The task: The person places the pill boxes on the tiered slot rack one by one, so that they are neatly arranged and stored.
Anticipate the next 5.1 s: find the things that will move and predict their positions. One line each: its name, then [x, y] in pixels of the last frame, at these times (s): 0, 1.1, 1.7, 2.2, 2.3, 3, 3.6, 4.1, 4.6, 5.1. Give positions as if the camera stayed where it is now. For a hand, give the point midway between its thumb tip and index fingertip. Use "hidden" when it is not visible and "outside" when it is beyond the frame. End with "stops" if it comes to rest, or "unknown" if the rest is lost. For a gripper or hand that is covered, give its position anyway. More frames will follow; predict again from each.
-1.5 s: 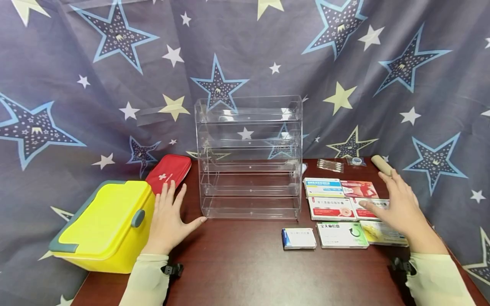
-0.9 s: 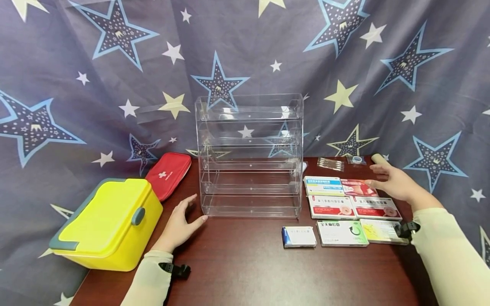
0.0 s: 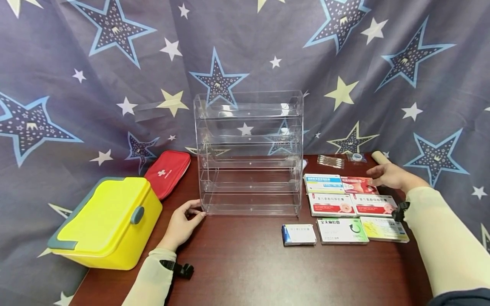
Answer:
red pill box: [358, 185] [361, 184] [368, 157] [343, 105] [329, 98] [248, 91] [225, 100] [217, 104] stops
right hand: [362, 179] [366, 179] [378, 153] [359, 104] [345, 96] [260, 84] [234, 93] [226, 95] [232, 91] [293, 109]

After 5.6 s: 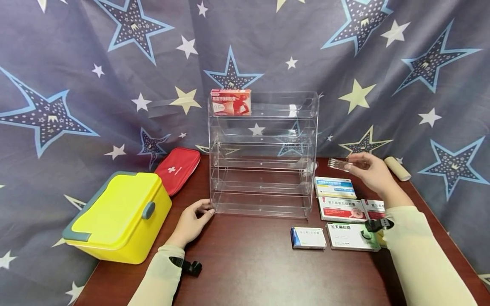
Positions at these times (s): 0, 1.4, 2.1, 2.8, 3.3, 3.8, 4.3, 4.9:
blue and white pill box with yellow stripe: [335, 188] [335, 188] [336, 187] [338, 184] [347, 173] [370, 112] [320, 74] [286, 88]
right hand: [340, 161] [340, 186] [341, 185] [348, 180] [362, 168] [390, 113] [342, 72] [302, 83]

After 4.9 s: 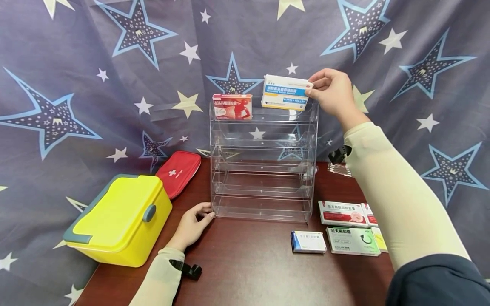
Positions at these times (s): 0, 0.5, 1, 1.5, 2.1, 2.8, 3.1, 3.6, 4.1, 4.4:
blue and white pill box with yellow stripe: [286, 93] [280, 105] stops
white pill box with red band: [371, 214] [371, 214] [371, 214] [371, 214] [371, 214] [371, 214] [400, 212] [402, 213] [405, 213] [405, 208]
right hand: [302, 88] [295, 96] [294, 97] [295, 97] [356, 147] [397, 205] [397, 208] [397, 211] [400, 210] [407, 207]

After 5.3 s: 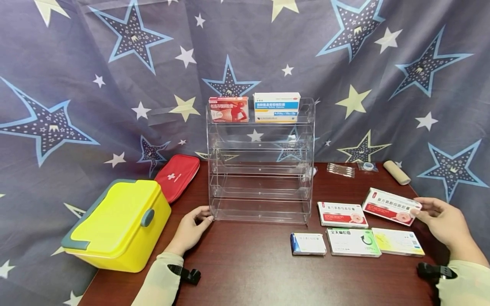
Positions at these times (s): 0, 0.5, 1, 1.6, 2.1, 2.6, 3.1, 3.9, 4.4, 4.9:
white pill box with red band: [391, 207] [391, 179] [321, 130] [252, 127] [236, 135] stops
right hand: [407, 204] [405, 187] [341, 134] [265, 122] [248, 128] [245, 128] [246, 128] [268, 137] [339, 182] [350, 204]

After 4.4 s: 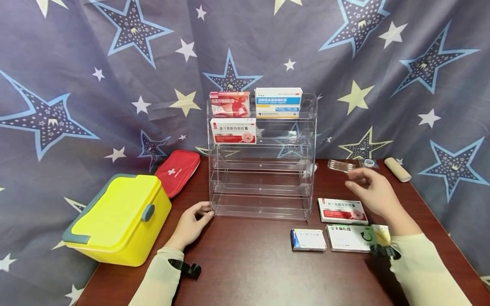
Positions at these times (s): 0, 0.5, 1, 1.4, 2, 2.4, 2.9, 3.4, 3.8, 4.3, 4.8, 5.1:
white pill box with red band: [343, 211] [343, 211] [343, 211] [343, 211] [343, 210] [347, 207] [353, 202] [366, 154] [329, 111] [286, 112] [280, 123] [280, 127]
right hand: [340, 179] [351, 201] [352, 208] [353, 209] [354, 209] [358, 206] [368, 200] [384, 159] [349, 115] [304, 108] [296, 116] [295, 120]

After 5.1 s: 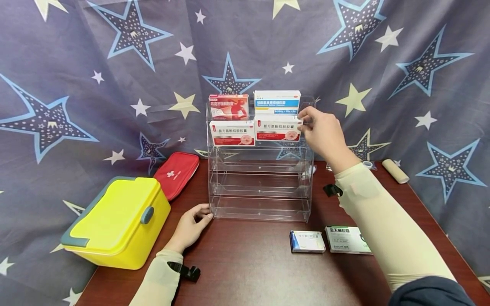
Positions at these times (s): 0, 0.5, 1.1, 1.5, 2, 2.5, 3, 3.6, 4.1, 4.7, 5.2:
yellow and white pill box: [390, 241] [390, 241] [390, 241] [390, 241] [390, 241] [390, 241] [390, 241] [397, 240] [397, 240] [400, 237] [402, 236]
right hand: [294, 122] [292, 124] [294, 125] [294, 125] [297, 124] [328, 146] [371, 202] [392, 228] [393, 230] [400, 232] [402, 230]

